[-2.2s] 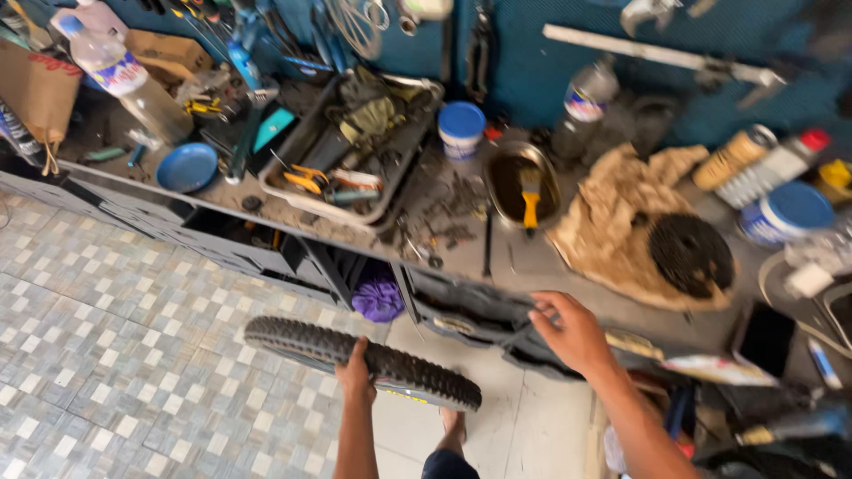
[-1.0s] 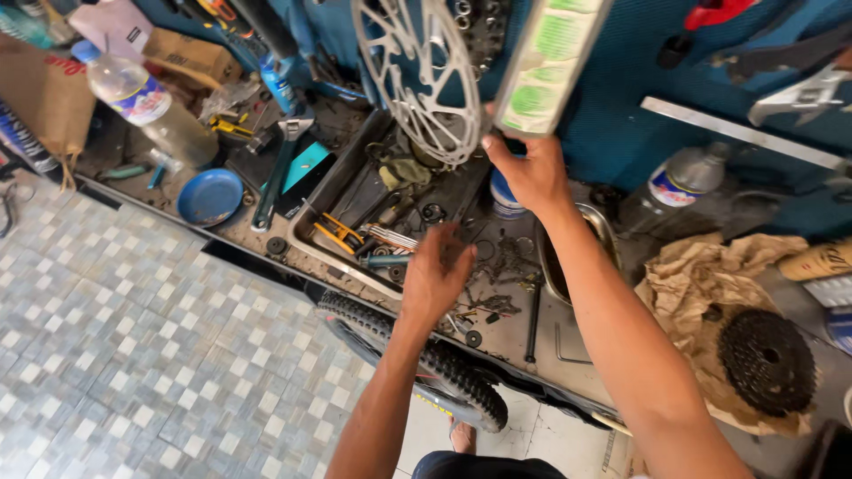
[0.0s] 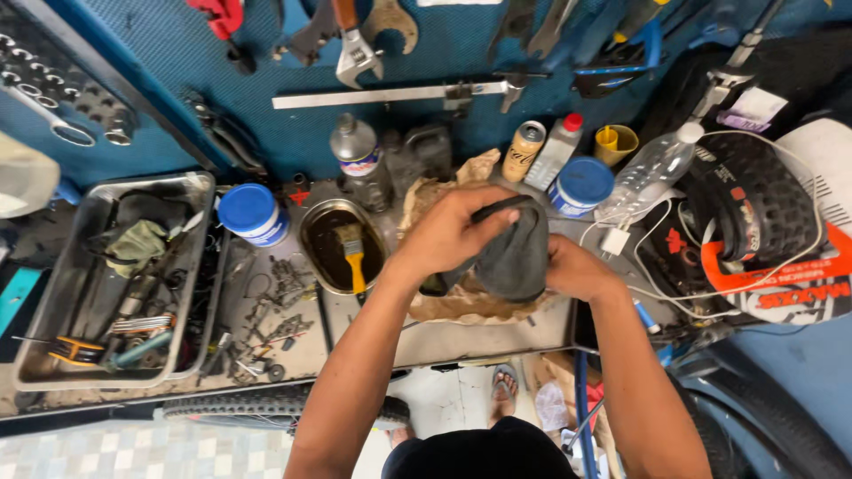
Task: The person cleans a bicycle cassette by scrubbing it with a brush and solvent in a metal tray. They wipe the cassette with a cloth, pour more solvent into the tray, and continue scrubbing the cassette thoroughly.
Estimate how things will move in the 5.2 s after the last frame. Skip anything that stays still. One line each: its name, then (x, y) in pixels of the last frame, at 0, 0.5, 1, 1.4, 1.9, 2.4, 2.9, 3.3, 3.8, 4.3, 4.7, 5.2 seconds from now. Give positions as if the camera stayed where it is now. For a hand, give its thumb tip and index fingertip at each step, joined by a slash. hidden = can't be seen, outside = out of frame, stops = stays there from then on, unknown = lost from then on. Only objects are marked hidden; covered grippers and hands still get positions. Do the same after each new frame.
dark gray and olive cloth: (509, 250) (632, 177) (591, 239) (590, 251) (589, 246) (519, 221) (461, 240) (471, 221) (442, 216) (428, 221) (442, 225) (475, 204)
small cassette sprocket cluster: (500, 244) (500, 244) (498, 248) (494, 246) (448, 252) (442, 242) (419, 251) (425, 245) (421, 243) (421, 251) (409, 244) (410, 243)
left hand: (517, 218)/(522, 204) (497, 203)/(477, 191) (496, 257)/(464, 248) (503, 252)/(458, 237) (438, 253)/(424, 233) (406, 258)/(398, 234) (430, 267)/(402, 237) (435, 256)/(407, 238) (434, 254)/(408, 229) (433, 255)/(409, 230) (414, 246)/(393, 234) (403, 245)/(387, 234)
right hand: (522, 273)/(508, 250) (666, 154)/(635, 146) (601, 222)/(600, 212) (598, 237)/(597, 227) (594, 237)/(593, 225) (534, 218)/(520, 203) (447, 247)/(444, 232) (476, 197)/(469, 202) (440, 209)/(427, 218) (430, 225)/(428, 225) (455, 220)/(441, 210) (503, 186)/(488, 204)

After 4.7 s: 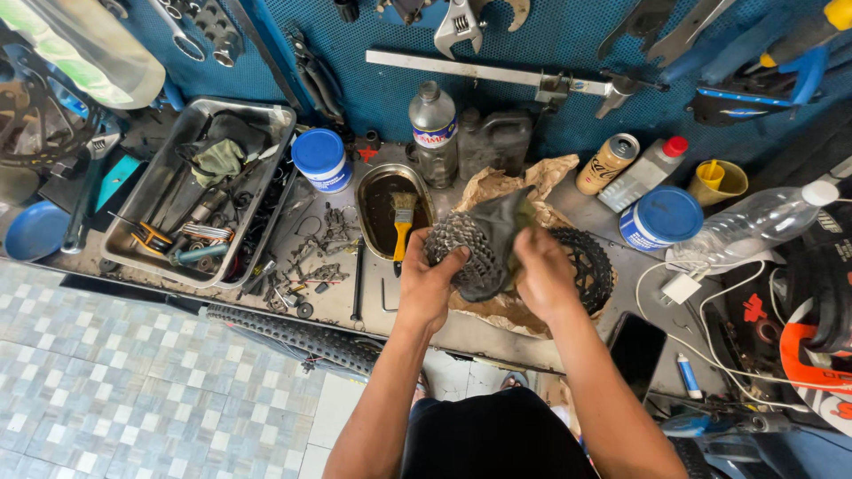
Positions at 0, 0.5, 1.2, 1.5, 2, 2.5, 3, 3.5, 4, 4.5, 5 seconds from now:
dark gray and olive cloth: (499, 237) (540, 226) (538, 260) (538, 264) (556, 267) (520, 263) (535, 240) (539, 270) (484, 303) (496, 290) (496, 290)
small cassette sprocket cluster: (461, 247) (461, 248) (490, 256) (484, 244) (486, 233) (476, 233) (467, 233) (489, 268) (338, 268) (309, 254) (298, 245)
yellow-handled brush: (402, 228) (402, 228) (402, 228) (402, 228) (402, 228) (402, 228) (402, 228) (402, 228) (402, 228) (406, 215) (433, 218)
left hand: (465, 250)/(448, 231) (454, 246)/(442, 230) (476, 252)/(463, 240) (478, 244)/(464, 234) (481, 237)/(461, 225) (474, 241)/(447, 222) (463, 244)/(443, 220) (473, 285)/(477, 270) (338, 283)/(336, 272) (313, 274)/(311, 265) (301, 271)/(298, 262)
right hand: (514, 236)/(503, 220) (577, 215)/(554, 228) (536, 231)/(532, 228) (519, 267)/(527, 249) (578, 242)/(568, 233) (547, 232)/(533, 233) (531, 224)/(529, 207) (533, 248)/(528, 244) (463, 253)/(446, 224) (413, 223)/(394, 217) (422, 222)/(428, 214)

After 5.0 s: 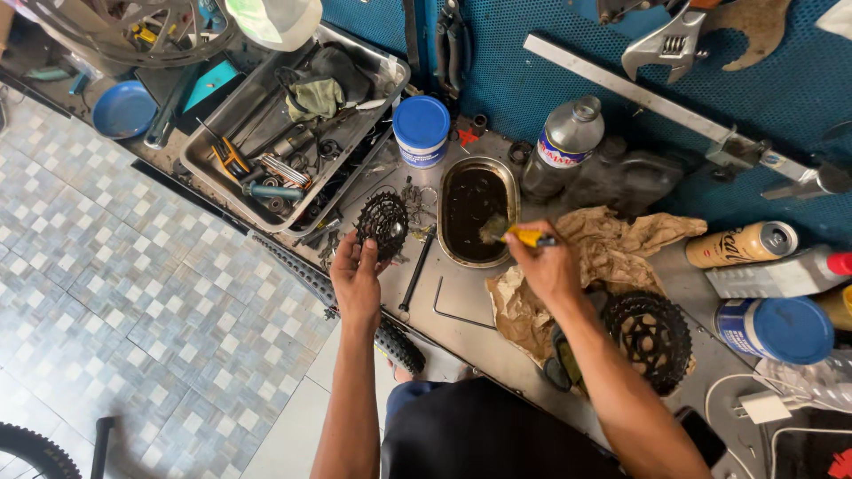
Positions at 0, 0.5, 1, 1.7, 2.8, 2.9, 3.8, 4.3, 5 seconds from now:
small cassette sprocket cluster: (382, 225) (421, 235) (443, 276) (442, 291) stops
yellow-handled brush: (519, 234) (526, 244) (536, 226) (523, 230) (538, 252) stops
clear plastic solvent bottle: (83, 29) (83, 29) (83, 29) (83, 29) (34, 18) (42, 34) (329, 229) (409, 231) (419, 237)
small blue bottle cap: hidden hidden hidden hidden outside outside (343, 178) (461, 192) (529, 207)
left hand: (370, 245)/(369, 233) (417, 252)/(408, 236) (434, 267)/(430, 255) (299, 190)/(301, 213) outside outside (314, 255)/(316, 165) (419, 258)/(427, 178) (436, 263)/(449, 198)
right hand: (509, 237)/(518, 231) (518, 248)/(529, 241) (572, 223)/(573, 213) (526, 233)/(536, 217) (56, 104)/(55, 74) (20, 78)/(18, 43) (305, 183)/(353, 173) (453, 207)/(450, 183) (526, 219)/(518, 196)

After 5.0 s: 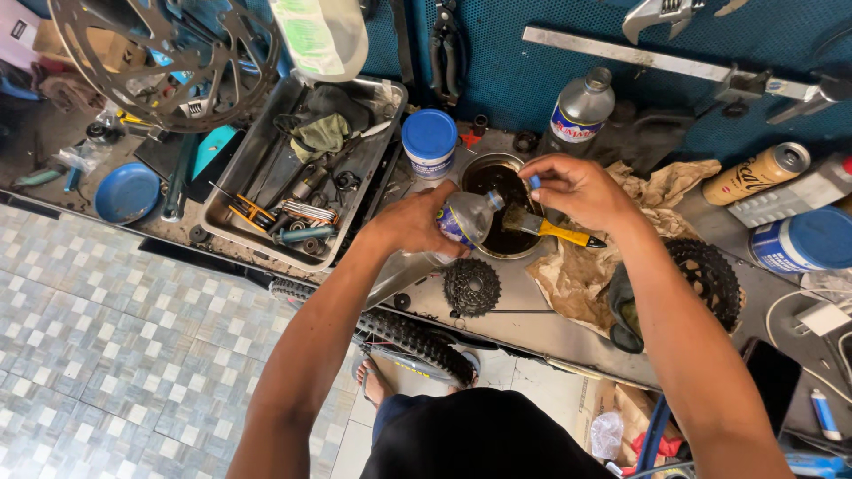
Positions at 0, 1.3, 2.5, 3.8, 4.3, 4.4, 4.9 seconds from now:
clear plastic solvent bottle: (434, 242) (423, 257) (417, 259) (414, 255) stops
small blue bottle cap: (535, 184) (555, 196) (561, 204) (558, 209) stops
left hand: (462, 258)/(456, 196) (461, 275)/(455, 215) (463, 275)/(457, 227) (462, 271)/(455, 216) stops
right hand: (534, 196)/(522, 176) (553, 212)/(541, 188) (557, 218)/(548, 195) (555, 223)/(543, 201) stops

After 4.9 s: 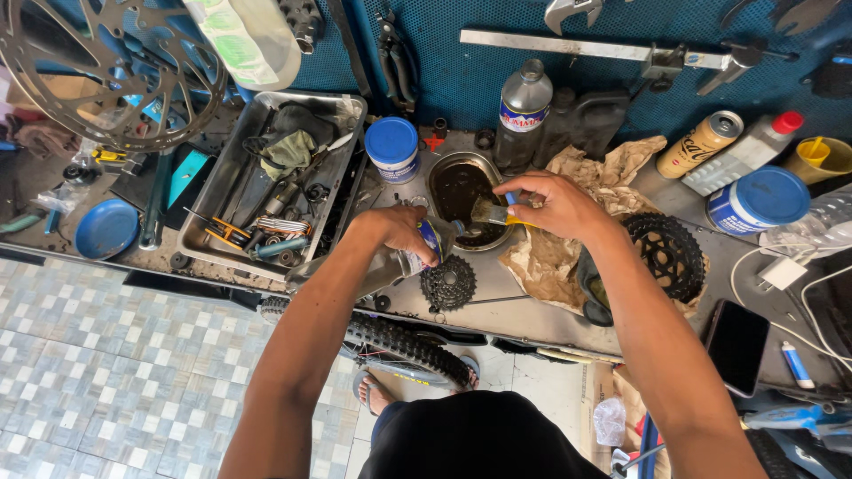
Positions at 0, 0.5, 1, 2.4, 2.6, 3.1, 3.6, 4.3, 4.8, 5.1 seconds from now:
clear plastic solvent bottle: (383, 258) (384, 258) (384, 257) (389, 255) (396, 252) (385, 260) (281, 292) (65, 164) (97, 166) (31, 172)
small blue bottle cap: (511, 198) (511, 199) (512, 200) (495, 201) (476, 203) (393, 211) (163, 248) outside outside outside
left hand: (431, 268)/(420, 218) (431, 268)/(420, 218) (430, 267)/(420, 215) (430, 265)/(420, 216) (434, 263)/(425, 208) (384, 279)/(379, 210) (233, 315)/(238, 242) (15, 143)/outside (69, 155)/outside (70, 245)/(37, 250)
right hand: (509, 213)/(496, 192) (509, 214)/(496, 191) (510, 214)/(497, 193) (502, 216)/(491, 183) (485, 218)/(476, 196) (436, 216)/(418, 194) (254, 247)/(259, 227) (295, 234)/(319, 237) (333, 233)/(350, 232) (412, 161)/(429, 165)

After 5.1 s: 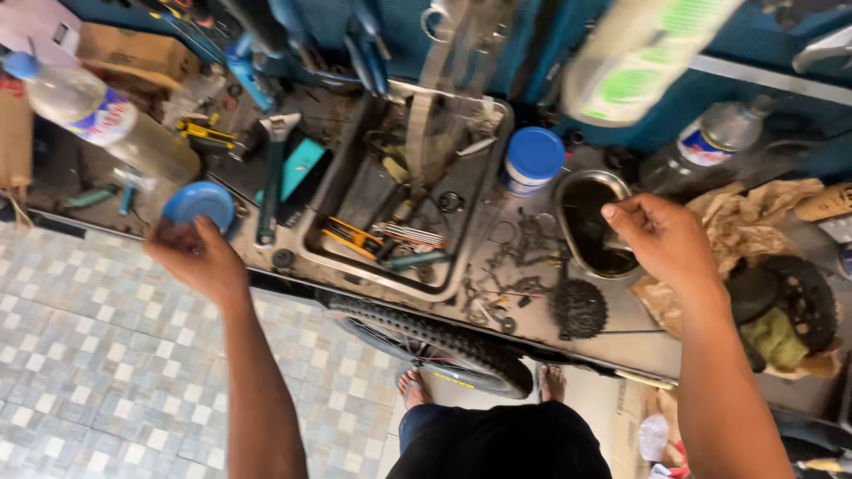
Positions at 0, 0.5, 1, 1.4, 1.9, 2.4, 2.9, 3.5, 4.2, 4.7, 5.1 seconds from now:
small cassette sprocket cluster: (579, 309) (610, 333) (599, 332) (641, 265) (612, 253) (624, 248) (629, 245) (641, 244) (622, 256) (605, 253) (603, 251)
yellow-handled brush: (626, 247) (671, 277) (691, 263) (693, 266) (697, 250) (697, 248) (696, 247) (713, 238) (674, 278) (690, 252) (707, 258)
left hand: (201, 219)/(167, 220) (618, 329)/(566, 303) (601, 333)/(571, 299) (629, 275)/(616, 243) (612, 265)/(589, 238) (626, 260)/(606, 233) (632, 253)/(609, 228) (643, 255)/(619, 229) (620, 260)/(592, 249) (595, 256)/(574, 237) (595, 250)/(574, 237)
right hand: (608, 213)/(615, 217) (686, 292)/(693, 261) (702, 272)/(699, 255) (686, 270)/(692, 251) (682, 245)/(683, 250) (689, 242)/(681, 249) (682, 238)/(681, 250) (703, 226)/(693, 238) (665, 280)/(669, 272) (673, 240)/(668, 250) (690, 251)/(688, 258)

